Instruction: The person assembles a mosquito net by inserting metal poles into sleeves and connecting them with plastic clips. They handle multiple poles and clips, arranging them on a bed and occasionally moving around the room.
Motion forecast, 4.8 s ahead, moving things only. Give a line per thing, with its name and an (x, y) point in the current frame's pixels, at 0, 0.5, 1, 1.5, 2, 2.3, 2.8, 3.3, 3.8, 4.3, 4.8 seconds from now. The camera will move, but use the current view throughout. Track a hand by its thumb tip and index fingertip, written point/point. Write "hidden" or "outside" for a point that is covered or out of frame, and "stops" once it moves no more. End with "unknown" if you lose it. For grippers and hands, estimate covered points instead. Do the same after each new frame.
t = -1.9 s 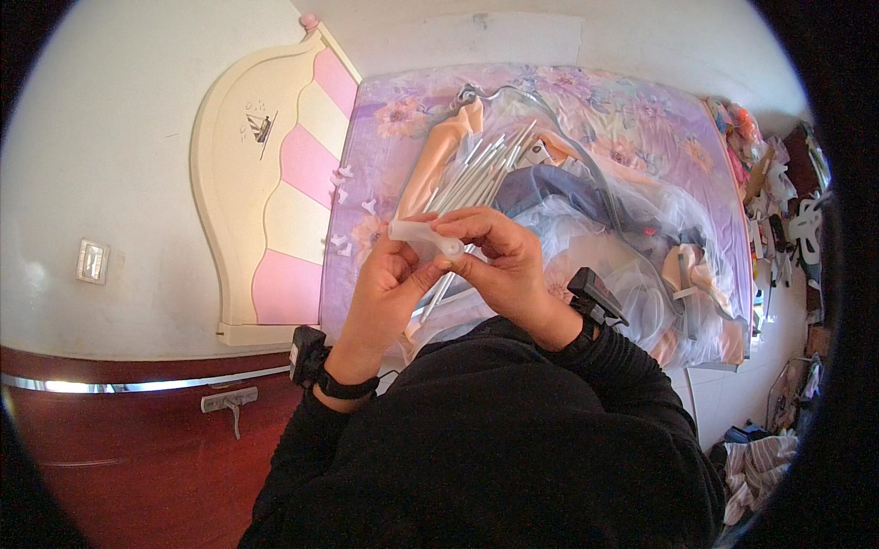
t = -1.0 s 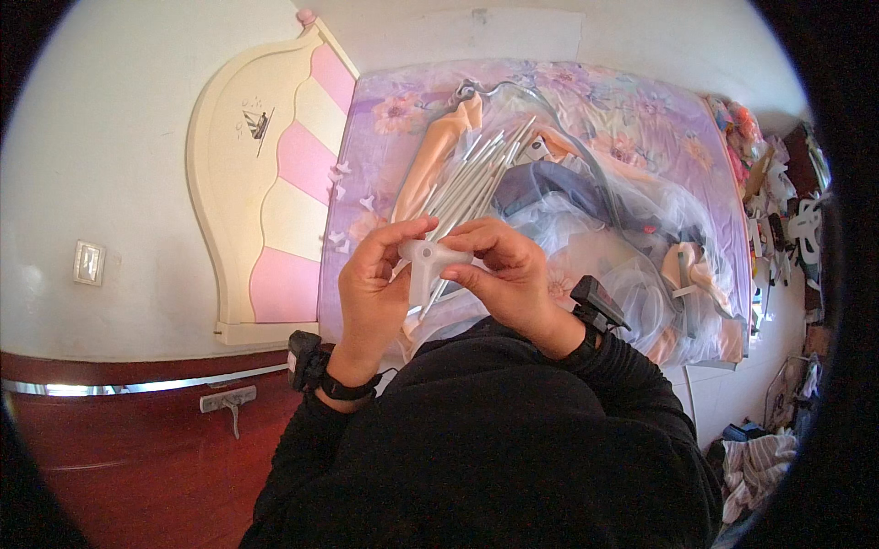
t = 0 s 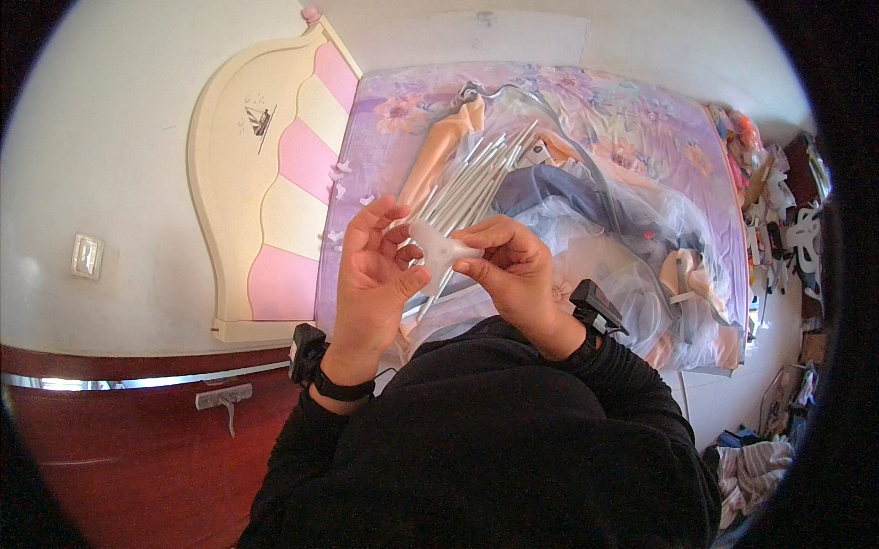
white three-way plastic connector: (438, 253) (454, 244) (458, 222) (463, 233) (457, 235) (451, 234) (443, 238) (445, 233) (442, 232) (453, 247) (462, 261)
left hand: (429, 271)/(390, 199) (455, 344)/(406, 207) (377, 241)/(360, 186) (446, 261)/(441, 221) (445, 253)/(444, 224) (440, 245)/(438, 219) (430, 232)/(447, 229) (430, 228)/(451, 238) (433, 230)/(452, 235) (436, 242)/(450, 240) (447, 243)/(458, 247)
right hand: (456, 267)/(467, 243) (469, 256)/(471, 232) (461, 238)/(468, 235) (465, 246)/(443, 256) (462, 251)/(437, 266) (463, 244)/(434, 264) (461, 234)/(430, 267) (466, 234)/(433, 261) (466, 236)/(441, 260) (453, 276)/(451, 250) (452, 278)/(462, 255)

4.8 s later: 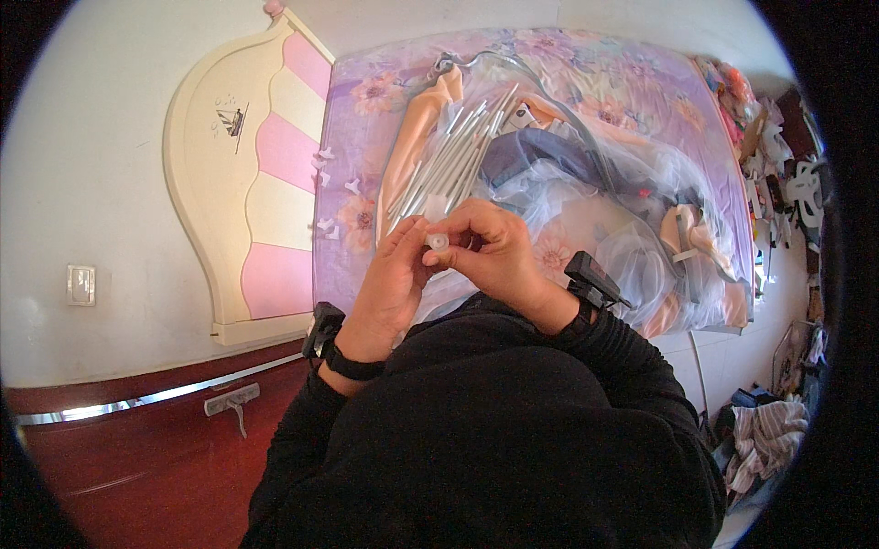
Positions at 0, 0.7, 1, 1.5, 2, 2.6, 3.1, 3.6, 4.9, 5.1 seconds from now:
white three-way plastic connector: (437, 240) (444, 230) (431, 207) (428, 205) (427, 208) (433, 216) (423, 216) (420, 224) (450, 193) (446, 198)
left hand: (419, 222)/(432, 225) (419, 225)/(442, 221) (422, 228)/(423, 203) (426, 228)/(414, 193) (425, 230)/(413, 198) (435, 234)/(442, 226) (419, 231)/(406, 194) (418, 237)/(405, 212) (432, 249)/(436, 225) (439, 255)/(443, 233)
right hand: (426, 259)/(435, 234) (435, 249)/(442, 229) (454, 232)/(449, 206) (457, 227)/(447, 203) (456, 229)/(446, 202) (458, 227)/(440, 200) (461, 228)/(446, 205) (456, 238)/(439, 217) (469, 206)/(442, 224) (468, 213)/(441, 225)

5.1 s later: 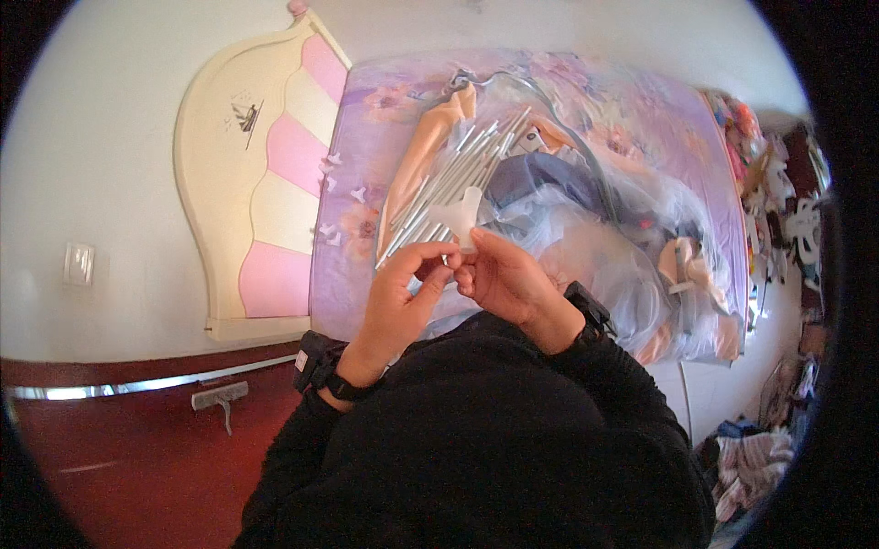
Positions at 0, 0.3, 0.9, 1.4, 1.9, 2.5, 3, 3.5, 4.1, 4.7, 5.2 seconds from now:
white three-way plastic connector: (459, 217) (466, 269) (352, 263) (327, 242) (329, 245) (334, 219) (331, 223) (328, 225) stops
white three-way plastic connector: (334, 240) (334, 240) (334, 240) (334, 240) (334, 240) (336, 215) (328, 225) (331, 227) stops
left hand: (447, 272)/(453, 251) (438, 310)/(439, 291) (347, 264)/(356, 262) (318, 242)/(331, 236) (339, 242)/(329, 252) (346, 223)/(334, 216) (343, 234)/(319, 221) (340, 226)/(336, 208) (344, 248)/(327, 235) (339, 230)/(321, 221) (338, 226)/(322, 218)
right hand: (479, 233)/(452, 243) (472, 285)/(470, 283) (396, 282)/(398, 280) (387, 283)/(388, 285) (404, 277)/(405, 281) (428, 274)/(433, 270) (447, 249)/(487, 220) stops

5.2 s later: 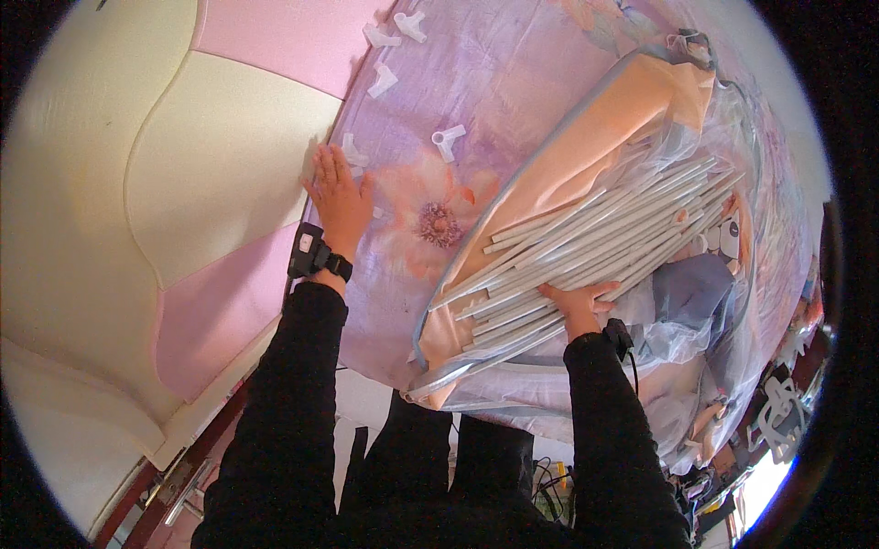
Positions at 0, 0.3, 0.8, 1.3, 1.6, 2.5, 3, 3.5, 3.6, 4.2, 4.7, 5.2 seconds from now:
white three-way plastic connector: (409, 25) (409, 25) (405, 27) (401, 30) (400, 36) (397, 55) stops
peach and white mosquito net: (640, 303) (640, 303) (640, 303) (640, 303) (640, 303) (633, 309) (635, 307) (629, 306) (627, 305) (622, 302) (618, 299) (605, 308)
left hand: (370, 174)/(337, 146) (456, 153)/(439, 110) (425, 48)/(409, 11) (418, 68)/(413, 46) (425, 64)/(416, 30) (571, 169)/(557, 148) (582, 204)/(573, 185) (402, 107)/(390, 103) (402, 116)/(381, 106) (618, 147)/(612, 138) (553, 188)/(550, 188) (596, 183)/(584, 170)
right hand: (542, 285)/(620, 290) (543, 286)/(621, 284) (535, 285)/(614, 285) (534, 285)/(617, 290) (534, 284)/(617, 289) (529, 281)/(612, 291) (524, 279)/(600, 284) (524, 277)/(603, 285) (525, 278)/(604, 285) (525, 280)/(603, 284) (545, 297)/(610, 288) (628, 187)/(624, 169)

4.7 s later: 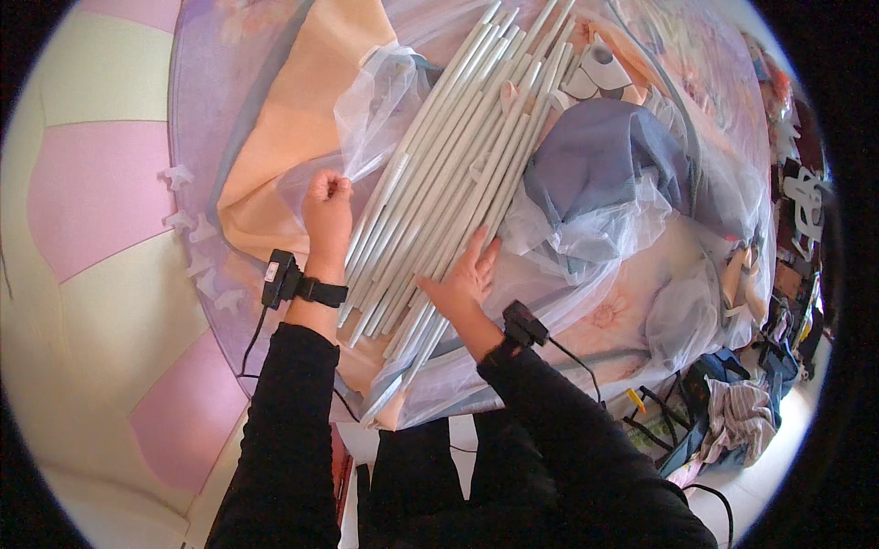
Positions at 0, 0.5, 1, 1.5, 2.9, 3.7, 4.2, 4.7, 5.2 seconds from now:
peach and white mosquito net: (529, 224) (522, 242) (525, 239) (533, 241) (544, 213) stops
bundle of metal poles: (450, 183) (450, 183) (450, 183) (448, 215) (475, 188) stops
bunch of keys with cartoon keychain: (406, 66) (406, 66) (406, 66) (406, 66) (406, 66) (350, 114) (339, 154) (346, 79) (367, 79)
left hand: (347, 179)/(346, 181) (377, 144)/(368, 139) (315, 169)/(305, 150) (295, 186)/(307, 195) (397, 111)/(368, 77) (327, 110)/(325, 102) (320, 155)/(317, 136) (367, 79)/(360, 87) (382, 89)/(373, 88)
right hand: (423, 278)/(489, 225) (425, 116)/(410, 103) (403, 76)/(418, 34) (437, 179)/(453, 160) (486, 266)/(553, 230) (483, 262)/(551, 223) (489, 261)/(547, 218) (490, 263)/(555, 225) (492, 265)/(552, 230)

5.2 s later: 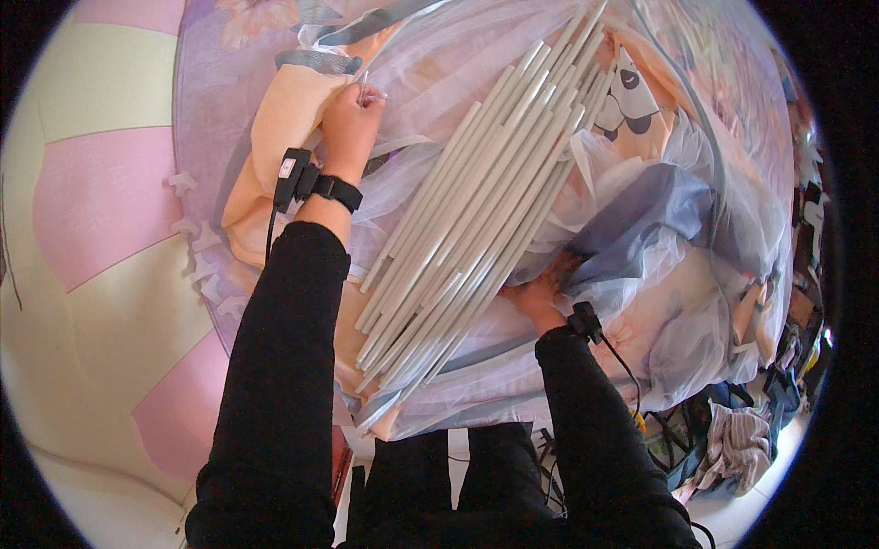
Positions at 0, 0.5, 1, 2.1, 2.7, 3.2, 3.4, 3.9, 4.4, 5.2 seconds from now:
bunch of keys with cartoon keychain: (364, 93) (357, 167) (380, 165) (339, 383) outside hidden hidden outside outside outside
left hand: (384, 100)/(375, 99) (361, 120)/(360, 121) (393, 172)/(377, 167) (296, 299)/(312, 314) outside outside unknown
right hand: (497, 282)/(562, 250) (500, 283)/(566, 254) (503, 285)/(565, 254) (509, 277)/(576, 241) (564, 520)/(518, 542) outside outside outside outside outside

